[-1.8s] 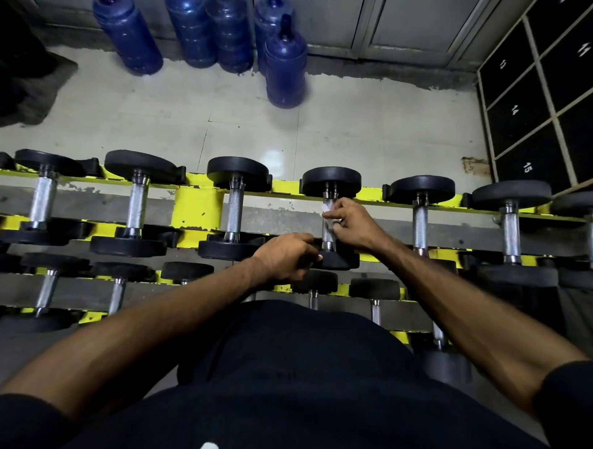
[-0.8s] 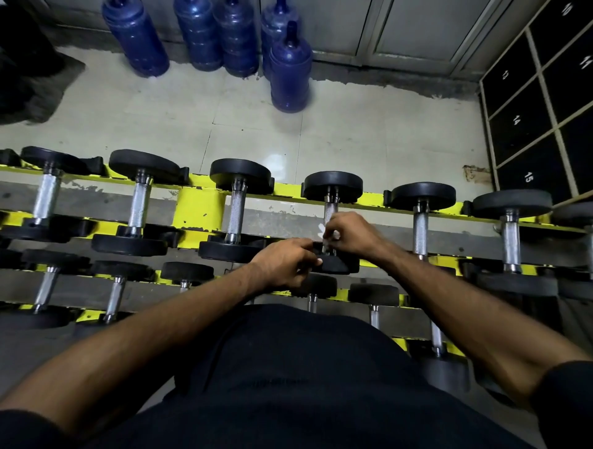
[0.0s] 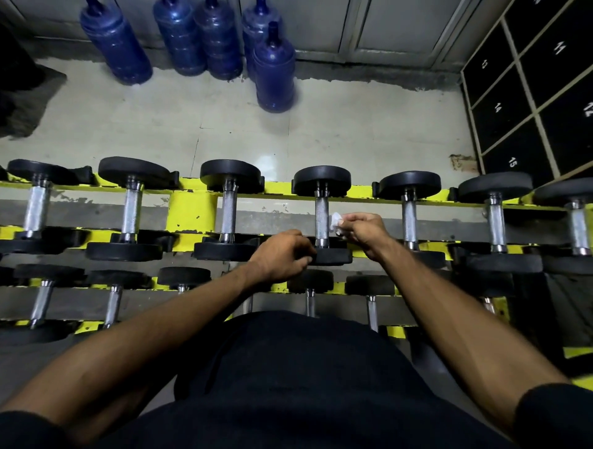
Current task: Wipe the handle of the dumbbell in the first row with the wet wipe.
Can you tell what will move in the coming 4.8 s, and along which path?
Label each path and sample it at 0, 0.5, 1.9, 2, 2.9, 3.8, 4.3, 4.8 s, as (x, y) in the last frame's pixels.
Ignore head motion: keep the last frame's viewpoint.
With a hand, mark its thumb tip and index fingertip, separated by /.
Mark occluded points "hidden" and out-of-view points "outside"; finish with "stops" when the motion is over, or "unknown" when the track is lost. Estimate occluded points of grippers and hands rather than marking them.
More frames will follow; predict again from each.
white wet wipe: (336, 223) (346, 230) (417, 240) (410, 243) (421, 240) (407, 227) (397, 247) (410, 246)
left hand: (311, 257)/(314, 251) (343, 238)/(338, 217) (414, 266)/(417, 252) (412, 271)/(415, 254) stops
right hand: (338, 226)/(340, 222) (349, 236)/(347, 225) (422, 245)/(418, 237) (416, 247)/(411, 239) (424, 246)/(415, 238) (413, 229)/(401, 221) (407, 244)/(402, 247) (403, 249)/(398, 243)

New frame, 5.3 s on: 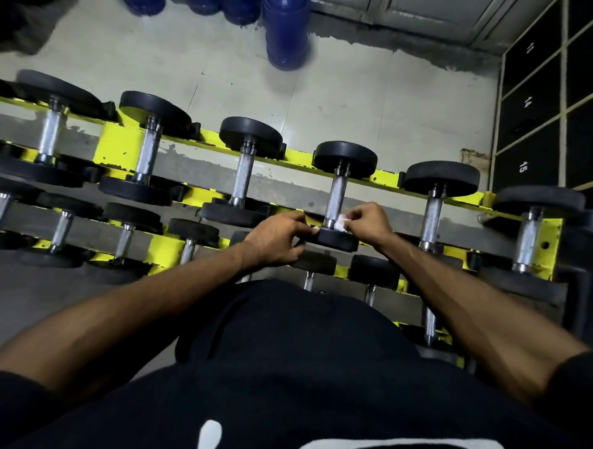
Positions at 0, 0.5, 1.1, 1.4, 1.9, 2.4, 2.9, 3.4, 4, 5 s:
white wet wipe: (340, 223) (342, 225) (330, 207) (330, 207) (319, 211) (321, 208) (331, 203) (342, 198) (345, 209) (325, 203)
left hand: (306, 243)/(316, 230) (307, 240)/(316, 230) (317, 239)/(315, 229) stops
right hand: (346, 228)/(342, 226) (347, 229)/(340, 227) (334, 213)/(332, 202) (330, 211)/(329, 200) (331, 215)/(325, 207) (329, 213)/(325, 202) (329, 205)/(328, 198) (345, 203)/(344, 201) (347, 215)/(341, 209) (332, 207)/(327, 194)

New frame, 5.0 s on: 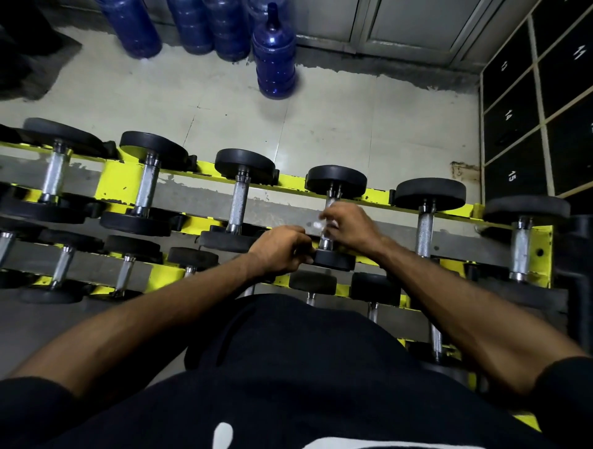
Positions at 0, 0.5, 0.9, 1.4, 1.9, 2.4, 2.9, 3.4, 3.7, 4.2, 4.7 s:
white wet wipe: (320, 225) (325, 219) (329, 214) (337, 231) (337, 241) (331, 231) (324, 219) (339, 220) (341, 213) (343, 205) (323, 194)
right hand: (326, 228)/(321, 216) (324, 222)/(318, 212) (334, 213)/(332, 208) (341, 242)/(328, 228) (342, 243)/(329, 237) (324, 219)/(318, 211) (328, 225)/(326, 219) (341, 226)/(338, 219) (341, 215)/(339, 210) (339, 207)/(346, 200) (335, 208)/(329, 198)

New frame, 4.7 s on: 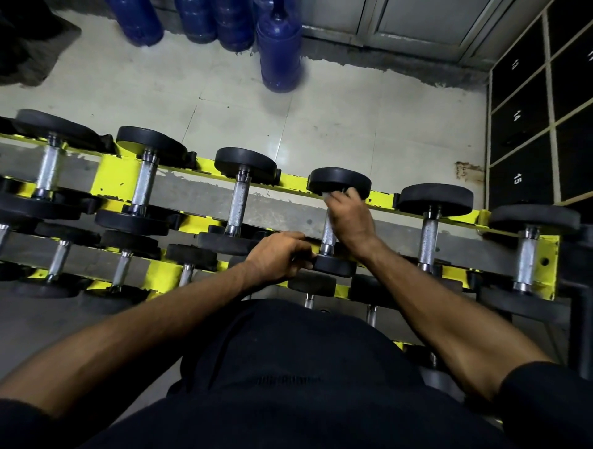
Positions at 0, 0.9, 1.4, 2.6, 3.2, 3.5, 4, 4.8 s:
white wet wipe: (326, 196) (338, 209) (345, 216) hidden (322, 231) (345, 218) (343, 222) (340, 223)
right hand: (338, 211)/(332, 201) (322, 234)/(321, 230) (344, 218)/(343, 211) (331, 206)/(325, 205) (327, 238)/(327, 234) (342, 218)/(344, 209) (342, 227)/(343, 219) (340, 225)/(341, 222)

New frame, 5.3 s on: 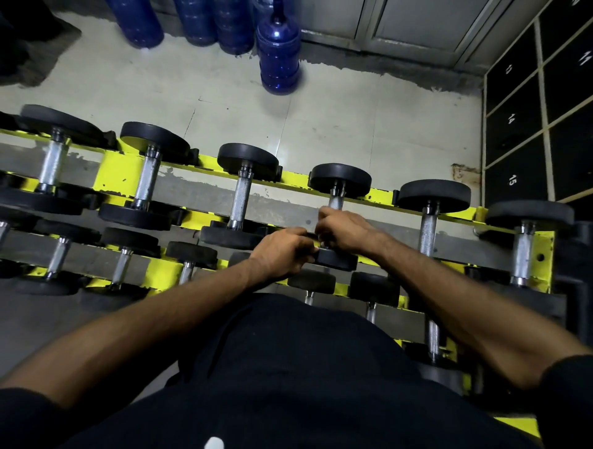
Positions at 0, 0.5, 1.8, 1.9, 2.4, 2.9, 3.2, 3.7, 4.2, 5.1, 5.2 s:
white wet wipe: hidden hidden (338, 237) (328, 234) (332, 227) (336, 220) (342, 231) (343, 232) (395, 303) (477, 330) (474, 314)
left hand: (313, 256)/(314, 249) (313, 256)/(315, 250) (310, 257)/(314, 248) (310, 256)/(315, 249) (313, 255)/(313, 250) (311, 256)/(313, 249) (310, 258)/(314, 249) (343, 248)/(341, 216) (392, 318)/(388, 291) (462, 329)/(459, 325) (451, 315)/(449, 311)
right hand: (322, 238)/(319, 233) (318, 229)/(320, 229) (341, 241)/(340, 235) (334, 240)/(330, 233) (324, 219)/(321, 217) (337, 228)/(340, 224) (341, 230)/(338, 219) (349, 240)/(351, 229) (390, 307)/(393, 292) (475, 337)/(480, 323) (478, 318)/(480, 307)

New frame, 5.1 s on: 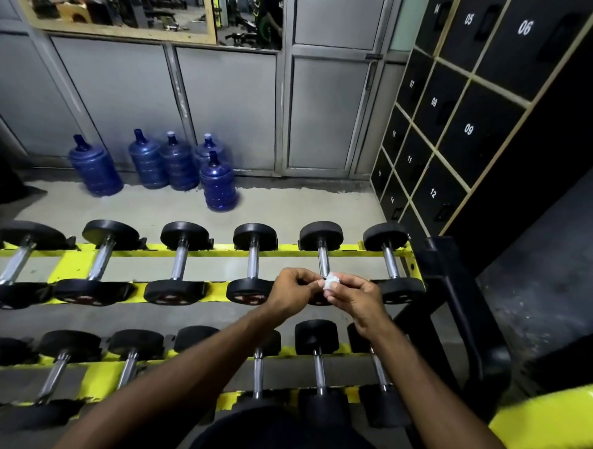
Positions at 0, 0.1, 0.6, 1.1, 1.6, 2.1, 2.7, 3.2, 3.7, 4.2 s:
white wet wipe: (331, 281) (333, 279) (344, 263) (330, 274) (329, 276) (328, 277) (335, 279) (332, 272) (323, 263) hidden
left hand: (321, 283)/(322, 284) (320, 283)/(320, 282) (322, 281)/(310, 275) (335, 278)/(313, 282) (333, 281)/(315, 285) (334, 280)/(313, 290) (334, 282)/(316, 287) stops
right hand: (330, 285)/(332, 278) (336, 280)/(337, 274) (341, 269)/(343, 260) (333, 276)/(329, 273) (317, 276)/(316, 272) (329, 278)/(331, 275) (340, 283)/(332, 277) (333, 276)/(332, 270) (322, 265)/(322, 261) (321, 268)/(314, 269)

